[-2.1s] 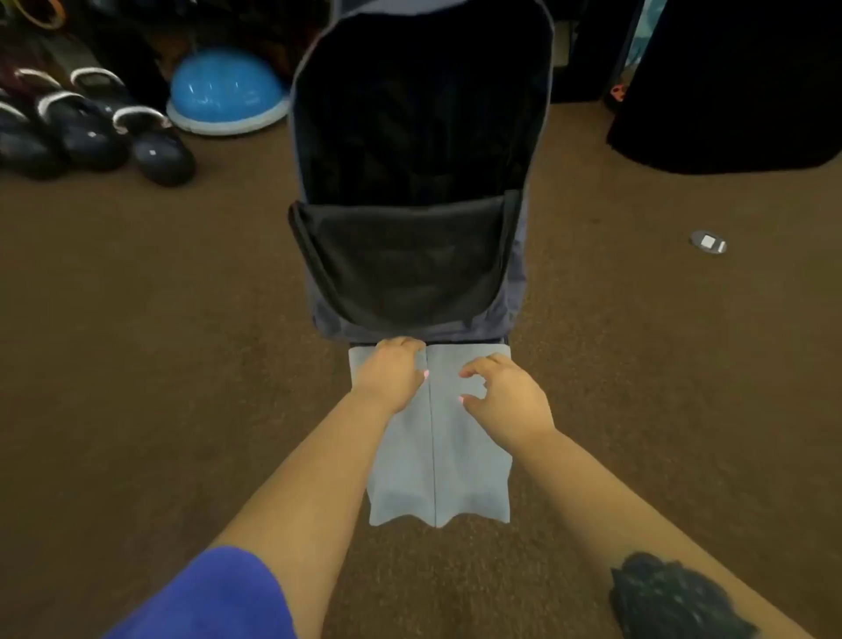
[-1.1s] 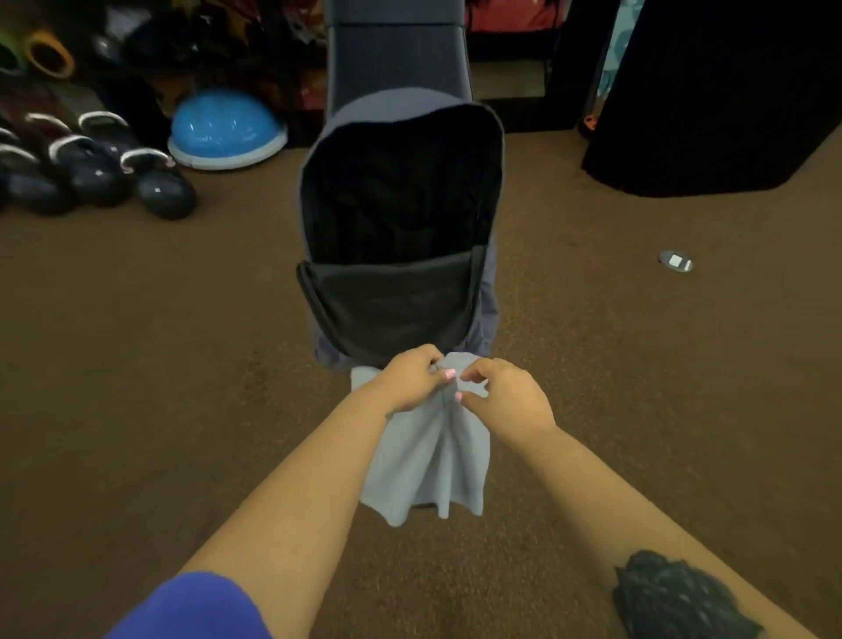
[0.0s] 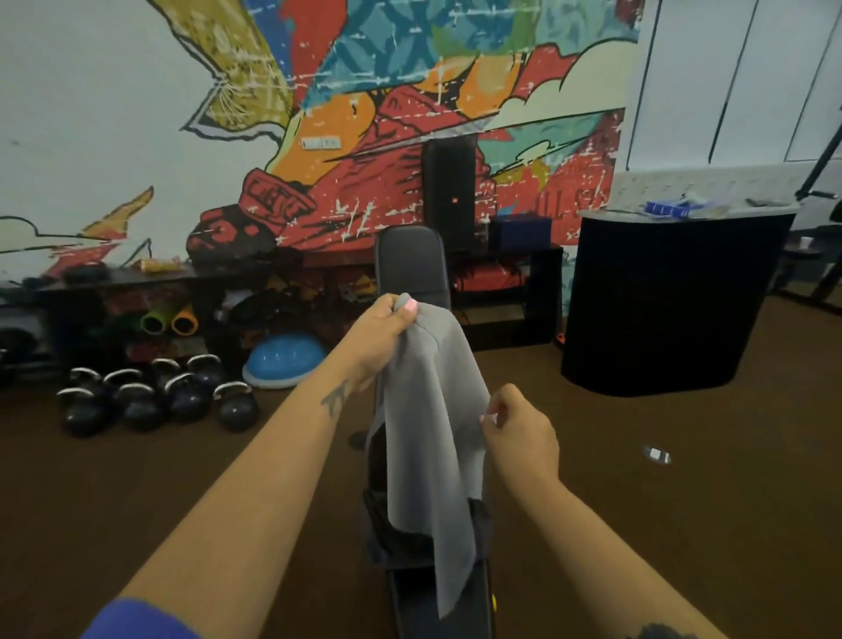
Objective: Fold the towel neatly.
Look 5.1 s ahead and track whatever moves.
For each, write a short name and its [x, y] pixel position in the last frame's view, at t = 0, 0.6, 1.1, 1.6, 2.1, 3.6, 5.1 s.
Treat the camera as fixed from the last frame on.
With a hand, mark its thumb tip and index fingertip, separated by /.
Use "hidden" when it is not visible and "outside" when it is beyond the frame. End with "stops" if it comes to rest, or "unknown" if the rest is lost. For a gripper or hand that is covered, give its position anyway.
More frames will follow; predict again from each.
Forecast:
gray towel: [434, 428] [428, 390] [422, 402] [433, 407] [438, 405] [422, 476] [406, 391]
left hand: [415, 298]/[424, 311] [399, 273]/[408, 283] [347, 303]/[351, 312] [349, 329]/[333, 324] [361, 341]/[360, 335] [446, 368]/[442, 380] [314, 325]/[321, 319]
right hand: [485, 412]/[490, 413] [449, 391]/[441, 403] [485, 356]/[494, 351] [495, 341]/[496, 323] [508, 331]/[507, 327] [423, 395]/[438, 349] [487, 336]/[483, 338]

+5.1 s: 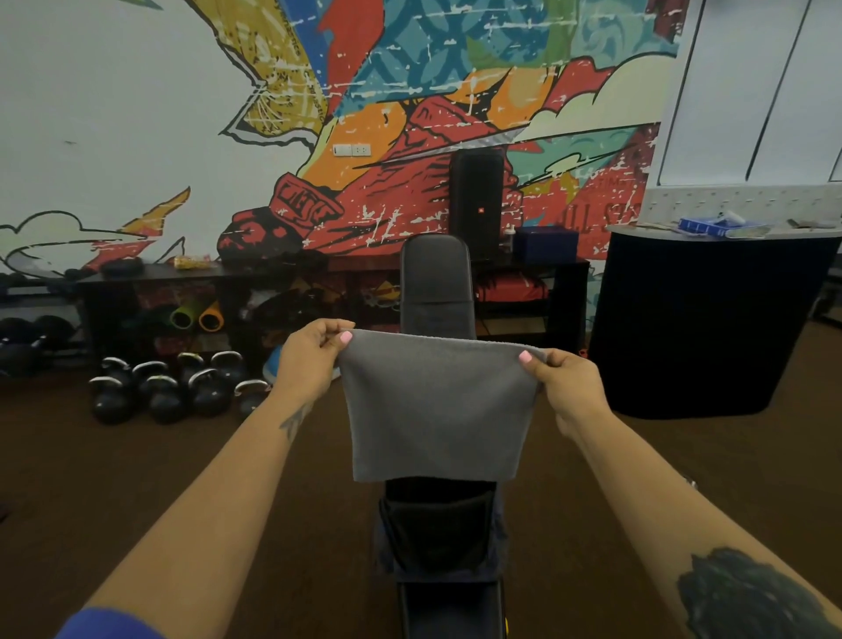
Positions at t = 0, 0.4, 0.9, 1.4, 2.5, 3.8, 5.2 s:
gray towel: [439, 406] [439, 415] [461, 422] [476, 437] [482, 428] [462, 402] [476, 345]
left hand: [345, 332]/[352, 326] [347, 332]/[351, 338] [400, 349]/[413, 343] [453, 366]/[469, 349] [465, 366]/[440, 380] [448, 330]/[445, 316] [406, 395]/[417, 385]
right hand: [520, 352]/[516, 355] [521, 349]/[513, 349] [516, 345]/[517, 356] [468, 347]/[470, 351] [484, 343]/[474, 337] [496, 338]/[512, 319] [525, 266]/[492, 242]

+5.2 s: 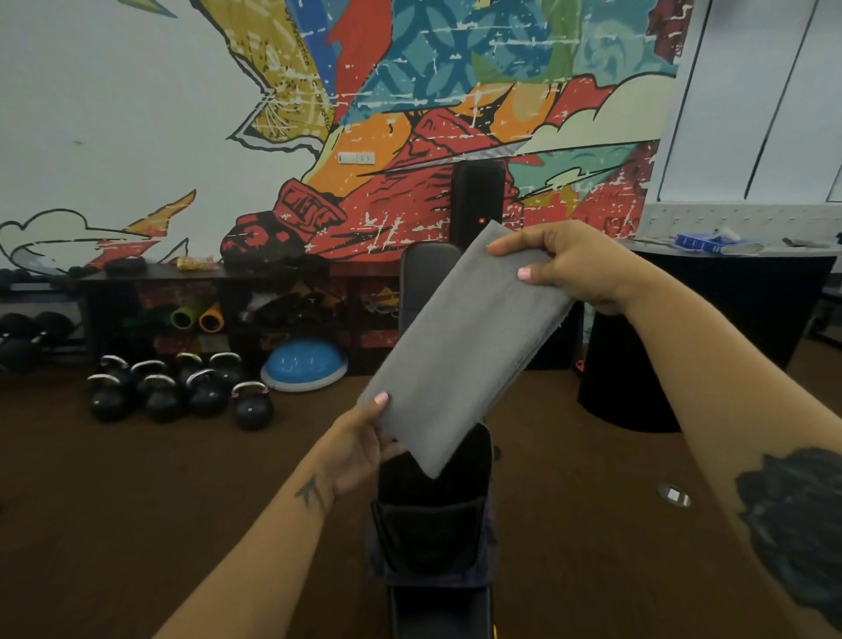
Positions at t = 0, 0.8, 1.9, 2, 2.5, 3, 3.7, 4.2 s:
gray towel: [467, 348] [476, 359] [477, 378] [472, 375] [478, 380] [465, 381] [450, 388] [456, 396]
left hand: [398, 393]/[410, 386] [412, 411]/[411, 368] [472, 355]/[494, 343] [472, 341]/[493, 342] [475, 348]/[482, 338] [457, 355]/[475, 336] [452, 347]/[453, 339] [443, 343]/[441, 338]
right hand: [514, 274]/[484, 251] [539, 340]/[525, 302] [475, 386]/[475, 287] [478, 389]/[481, 287] [475, 355]/[478, 297] [480, 362]/[498, 352] [474, 385]/[496, 386] [479, 366]/[484, 365]

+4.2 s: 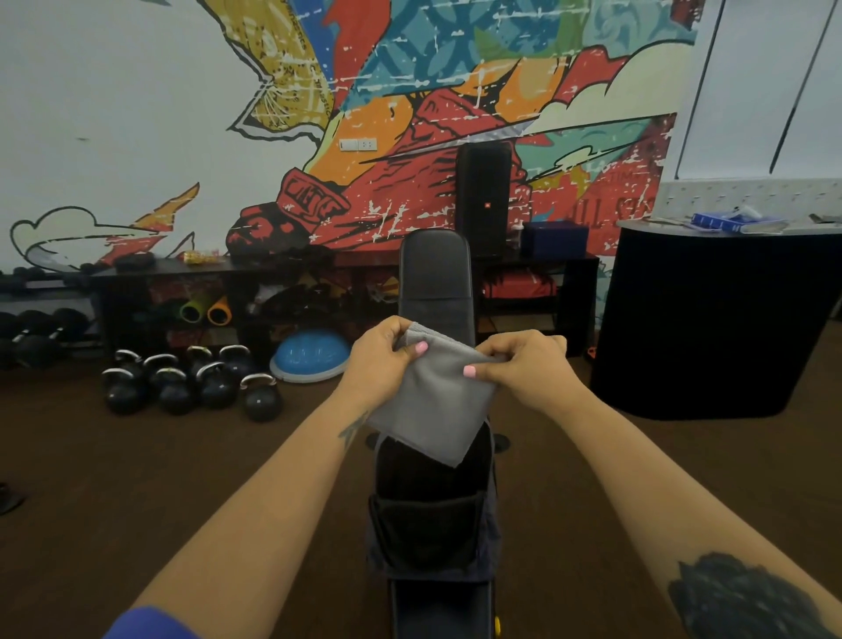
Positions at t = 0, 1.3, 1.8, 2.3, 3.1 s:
gray towel: [437, 395] [466, 395] [477, 403] [461, 426] [424, 402]
left hand: [424, 339]/[423, 333] [453, 336]/[452, 351] [435, 351]/[439, 391] [447, 370]/[423, 367] [414, 391]/[411, 392]
right hand: [460, 363]/[467, 362] [484, 352]/[485, 347] [524, 343]/[512, 383] [474, 356]/[468, 385] [428, 397]/[432, 398]

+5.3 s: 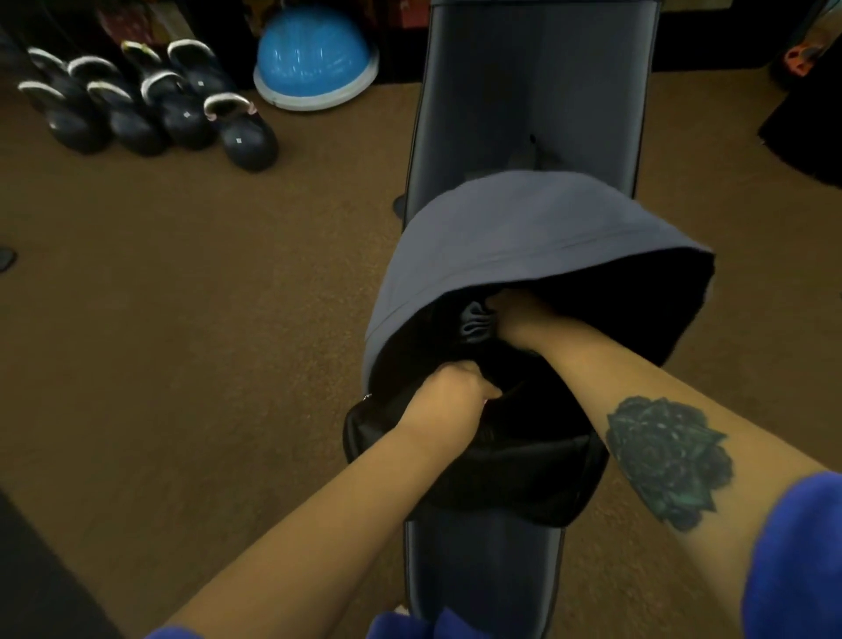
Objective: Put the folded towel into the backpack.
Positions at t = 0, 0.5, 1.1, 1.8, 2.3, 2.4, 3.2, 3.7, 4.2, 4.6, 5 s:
blue-gray backpack: [520, 345] [526, 338] [515, 341] [514, 332] [519, 335] [521, 337] [511, 335] [506, 330] [503, 332] [509, 337] [510, 336]
brown patterned pouch: hidden hidden [499, 383] [499, 383] [499, 383] [499, 383] [499, 383] [496, 398] [502, 404] [498, 396] [492, 373]
left hand: [474, 386]/[493, 388] [475, 384]/[501, 363] [449, 312]/[441, 300] [451, 314]/[457, 300] [440, 386]/[431, 382] [436, 387]/[433, 385] [495, 374]/[487, 335] [498, 379]/[483, 382] [493, 369]/[484, 373] [512, 385]/[510, 382] [470, 382]/[478, 358]
right hand: [497, 309]/[492, 315] [488, 343]/[485, 311] [569, 320]/[569, 317] [534, 310]/[537, 284] [445, 412]/[447, 400] [450, 411]/[448, 399] [570, 359]/[560, 343] [540, 398]/[548, 347] [540, 386]/[548, 351] [529, 378]/[524, 339] [505, 371]/[515, 356]

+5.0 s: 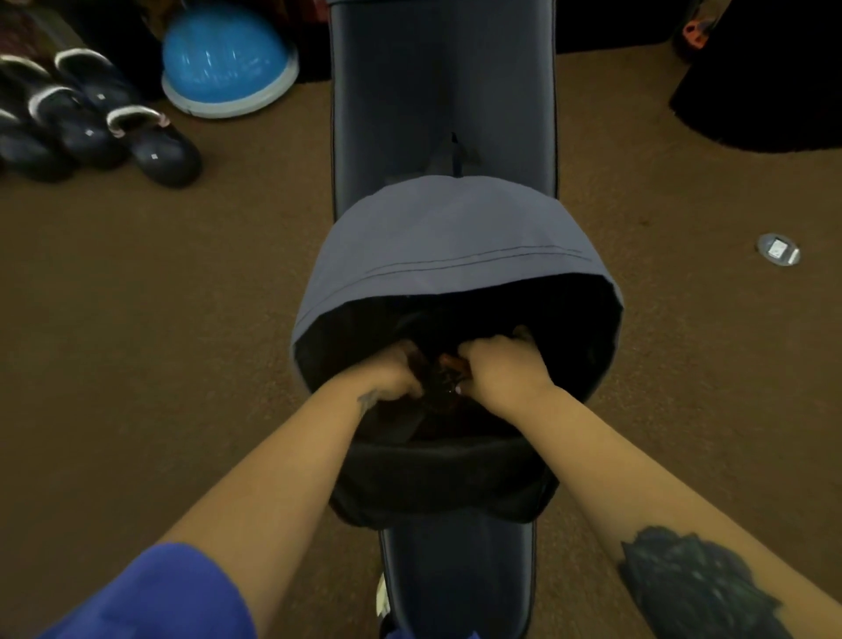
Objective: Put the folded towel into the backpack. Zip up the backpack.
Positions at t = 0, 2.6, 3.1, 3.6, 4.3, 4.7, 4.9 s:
blue-gray backpack: [454, 345] [483, 346] [490, 346] [464, 355] [450, 368] [449, 383] [446, 401]
brown patterned pouch: [441, 385] [416, 409] [422, 413] [418, 410] [411, 418] stops
left hand: [424, 393]/[430, 367] [392, 377]/[393, 380] [405, 380]/[416, 390] [405, 371]/[401, 374] [320, 451]/[301, 446] [340, 509]/[339, 497] [335, 535]/[336, 514]
right hand: [455, 379]/[464, 361] [437, 389]/[462, 363] [439, 389]/[444, 391] [463, 369]/[457, 350] [541, 431]/[557, 409] [519, 496]/[549, 468] [527, 530]/[536, 516]

